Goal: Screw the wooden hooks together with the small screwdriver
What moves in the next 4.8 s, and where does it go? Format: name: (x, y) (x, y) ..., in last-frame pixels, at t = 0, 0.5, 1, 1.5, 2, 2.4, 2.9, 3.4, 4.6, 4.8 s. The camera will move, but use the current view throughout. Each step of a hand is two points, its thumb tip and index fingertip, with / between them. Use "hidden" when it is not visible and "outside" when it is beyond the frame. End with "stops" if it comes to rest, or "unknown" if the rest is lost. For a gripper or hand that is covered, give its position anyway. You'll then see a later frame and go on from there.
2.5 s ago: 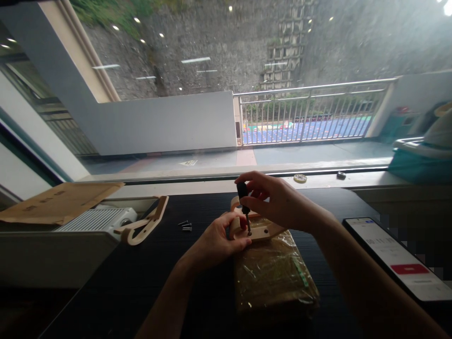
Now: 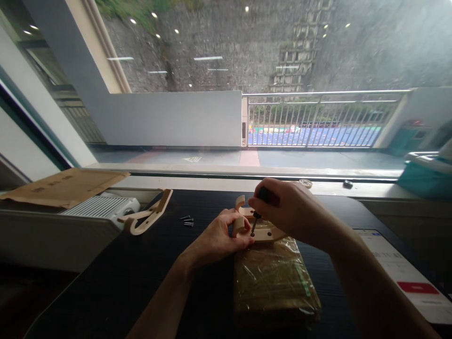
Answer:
left hand: (253, 241)/(248, 233) (254, 241)/(249, 233) (254, 241)/(249, 234) (254, 241)/(248, 234) (254, 243)/(251, 229) (256, 241)/(256, 213) (257, 241)/(254, 223) (259, 245)/(258, 213) (260, 243)/(259, 228) (260, 243)/(260, 227)
right hand: (253, 202)/(262, 207) (255, 203)/(248, 195) (252, 202)/(246, 192) (252, 203)/(246, 198) (258, 202)/(244, 190) (255, 203)/(241, 194) (251, 207)/(238, 201) (261, 200)/(246, 185) (250, 204)/(248, 193) (256, 203)/(244, 189)

